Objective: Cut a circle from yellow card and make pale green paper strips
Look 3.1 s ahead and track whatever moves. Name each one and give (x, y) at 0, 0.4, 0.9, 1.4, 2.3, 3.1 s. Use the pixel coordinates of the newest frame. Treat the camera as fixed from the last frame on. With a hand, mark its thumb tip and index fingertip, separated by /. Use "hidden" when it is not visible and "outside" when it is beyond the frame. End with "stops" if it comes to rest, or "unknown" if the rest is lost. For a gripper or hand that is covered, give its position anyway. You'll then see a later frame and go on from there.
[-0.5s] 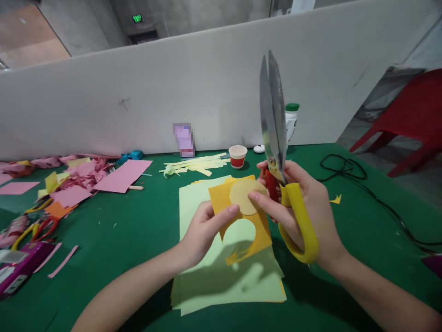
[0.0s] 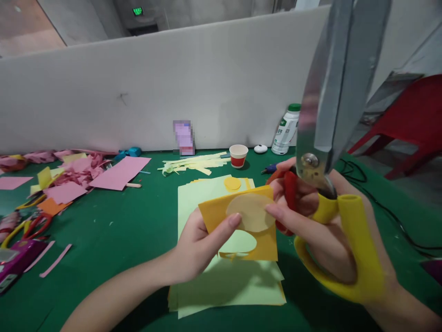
large scissors with yellow and red handles: (319, 175) (320, 175) (306, 175) (307, 174) (309, 173) (285, 171)
yellow card with a circular cutout: (240, 226) (243, 233) (255, 243) (250, 244) (253, 246) (253, 239)
pale yellow circle template: (250, 212) (251, 218) (257, 223) (250, 220) (251, 226) (248, 218)
left hand: (234, 218)/(252, 209) (235, 225)/(260, 234) (253, 226)/(248, 256) (244, 224)/(236, 249) (249, 227)/(246, 251) (251, 226)/(241, 241)
right hand: (264, 204)/(274, 172) (261, 208)/(271, 181) (264, 209)/(269, 183) unknown

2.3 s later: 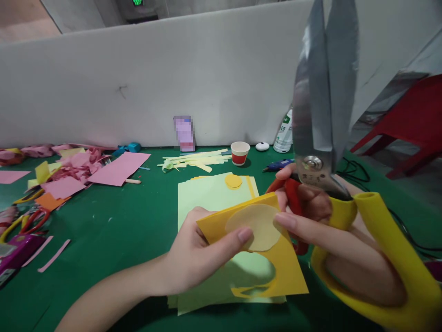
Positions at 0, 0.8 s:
large scissors with yellow and red handles: (319, 172) (291, 169)
pale yellow circle template: (253, 228) (250, 219)
left hand: (251, 229)/(248, 254) (253, 227)/(242, 242)
right hand: (271, 216)/(276, 184) (261, 207)/(257, 182)

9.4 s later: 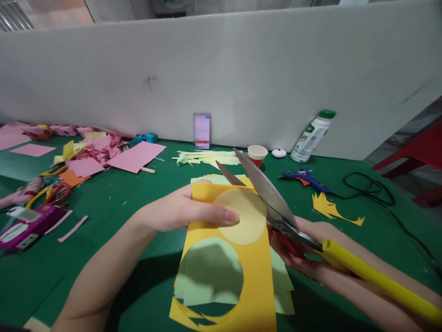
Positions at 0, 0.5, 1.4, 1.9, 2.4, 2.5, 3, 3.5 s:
large scissors with yellow and red handles: hidden (296, 236) (286, 203) (267, 223) (337, 184) (343, 179) (348, 186) (346, 188)
yellow card with a circular cutout: (235, 253) (235, 254) (249, 270) (238, 272) (254, 213) (259, 207) (252, 214) (251, 215)
pale yellow circle template: (240, 216) (240, 218) (262, 254) (256, 264) (284, 220) (283, 212) (279, 215) (278, 215)
left hand: (239, 219)/(241, 221) (237, 221)/(250, 209) (267, 258)/(235, 252) (251, 275)/(227, 267) (282, 258)/(292, 223) (289, 255)/(296, 222) (278, 215)/(260, 237) (283, 218)/(268, 241)

